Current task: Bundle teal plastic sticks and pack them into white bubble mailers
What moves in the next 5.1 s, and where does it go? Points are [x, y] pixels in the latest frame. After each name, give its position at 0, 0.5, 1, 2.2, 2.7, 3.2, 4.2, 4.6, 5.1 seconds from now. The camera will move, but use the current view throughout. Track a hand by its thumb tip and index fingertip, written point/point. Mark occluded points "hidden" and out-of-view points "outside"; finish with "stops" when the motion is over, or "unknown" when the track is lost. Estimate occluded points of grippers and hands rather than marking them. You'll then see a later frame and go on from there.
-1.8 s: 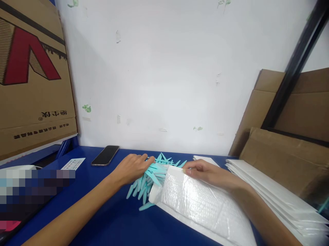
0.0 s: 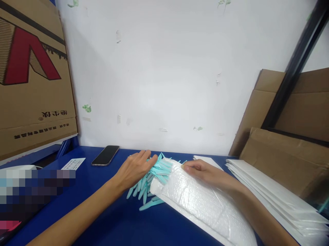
white bubble mailer: [205, 203] [204, 202] [204, 203] [205, 203] [207, 204] [203, 204] [199, 203] [195, 211] [185, 223]
bundle of teal plastic sticks: [161, 169] [161, 167] [162, 167] [162, 168] [163, 168] [162, 169] [159, 176] [156, 180] [155, 191]
left hand: [144, 159]/[153, 159] [141, 159]/[152, 157] [144, 158]/[153, 156] [145, 159]/[154, 157] [146, 160]/[155, 158] [144, 160]/[154, 159] [149, 165]/[156, 164] [154, 165]/[161, 166] [158, 170]/[162, 173]
right hand: [185, 165]/[185, 181] [185, 165]/[184, 179] [184, 166]/[182, 178] [183, 167]/[182, 176] [182, 165]/[180, 176] [180, 169]/[181, 180] [179, 169]/[180, 180] [174, 173]/[178, 186] [165, 209]/[161, 203]

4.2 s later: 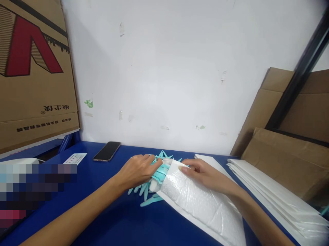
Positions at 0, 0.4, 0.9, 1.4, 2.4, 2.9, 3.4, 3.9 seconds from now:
white bubble mailer: [202, 202] [197, 209] [187, 221] [183, 221] [193, 178] [192, 178] [183, 191] [179, 202]
bundle of teal plastic sticks: [161, 173] [157, 177] [156, 187] [156, 185] [208, 125] hidden hidden hidden
left hand: [150, 162]/[158, 161] [156, 162]/[163, 164] [160, 167]/[164, 170] [160, 167]/[163, 169] [169, 183]/[174, 158] [187, 189]/[186, 168] [178, 179]/[178, 162] [175, 172]/[176, 172]
right hand: [182, 167]/[182, 178] [177, 170]/[180, 184] [167, 206]/[163, 200] [164, 202]/[160, 196] [197, 150]/[196, 143] [198, 150]/[196, 145] [193, 153]/[184, 150] [187, 154]/[186, 161]

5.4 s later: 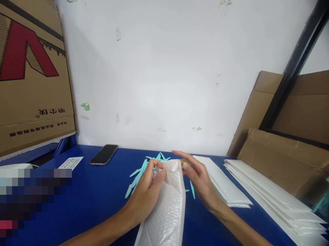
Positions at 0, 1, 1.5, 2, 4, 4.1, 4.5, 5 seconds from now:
white bubble mailer: [164, 208] [160, 201] [240, 161] [227, 178] stops
bundle of teal plastic sticks: hidden hidden hidden hidden [163, 197] [163, 197] [159, 199] [165, 208]
left hand: [163, 168]/[163, 172] [167, 157]/[182, 181] [236, 162]/[234, 160] [220, 175]/[216, 176] [138, 159]/[136, 165] stops
right hand: [184, 164]/[174, 152] [185, 166]/[184, 159] [220, 124]/[213, 122] [205, 155]/[203, 150] [189, 178]/[190, 173] unknown

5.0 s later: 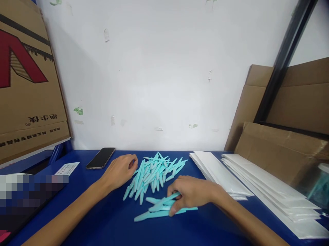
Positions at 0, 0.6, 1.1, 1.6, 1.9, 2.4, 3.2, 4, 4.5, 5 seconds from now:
bundle of teal plastic sticks: [163, 207] [156, 203] [152, 209] [150, 196] [153, 180] [162, 170] [148, 217] [168, 176] [171, 174] [165, 179]
left hand: [135, 162]/[133, 168] [139, 164]/[135, 170] [138, 175]/[135, 174] [136, 173]/[130, 177] [131, 167]/[127, 173] [127, 163]/[119, 171] [150, 199]/[154, 206] [167, 147]/[173, 139] [169, 165]/[174, 148] [168, 170]/[167, 161]
right hand: [170, 219]/[178, 204] [164, 208]/[165, 200] [165, 211]/[167, 211] [168, 199]/[163, 197] [161, 185]/[164, 184] [167, 173]/[169, 175] [156, 203]/[156, 202] [163, 175]/[160, 189] [163, 179]/[153, 166] [159, 184]/[151, 193]

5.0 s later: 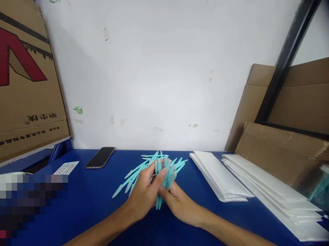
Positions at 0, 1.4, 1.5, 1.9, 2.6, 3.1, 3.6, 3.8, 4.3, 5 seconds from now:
bundle of teal plastic sticks: [164, 179] [162, 179] [162, 179] [163, 180] [163, 179] [163, 179] [163, 179] [163, 179] [162, 179] [165, 171]
few teal plastic sticks: hidden hidden hidden hidden [133, 167] [132, 168] [129, 169] [132, 155] [149, 149] hidden
left hand: [167, 171]/[167, 162] [169, 173]/[164, 173] [169, 173]/[166, 173] [146, 150]/[152, 157] [127, 175]/[128, 173] [129, 176]/[127, 175] [130, 171]/[125, 173] [134, 158]/[131, 164] [152, 153]/[151, 161] [147, 162]/[141, 172]
right hand: [158, 185]/[150, 194] [159, 182]/[158, 194] [159, 182]/[158, 194] [159, 181]/[154, 190] [158, 180]/[152, 187] [158, 181]/[152, 189] [158, 180]/[152, 188] [158, 180]/[152, 189] [159, 181]/[151, 189] [164, 173]/[161, 182]

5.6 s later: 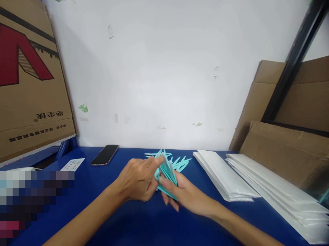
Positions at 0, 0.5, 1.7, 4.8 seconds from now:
bundle of teal plastic sticks: [167, 177] [163, 174] [170, 187] [153, 165]
left hand: [153, 175]/[164, 161] [151, 147]/[161, 146] [192, 211]/[184, 200] [142, 158]/[143, 161]
right hand: [160, 181]/[156, 182] [160, 180]/[163, 191] [151, 223]/[164, 221] [187, 163]/[176, 200]

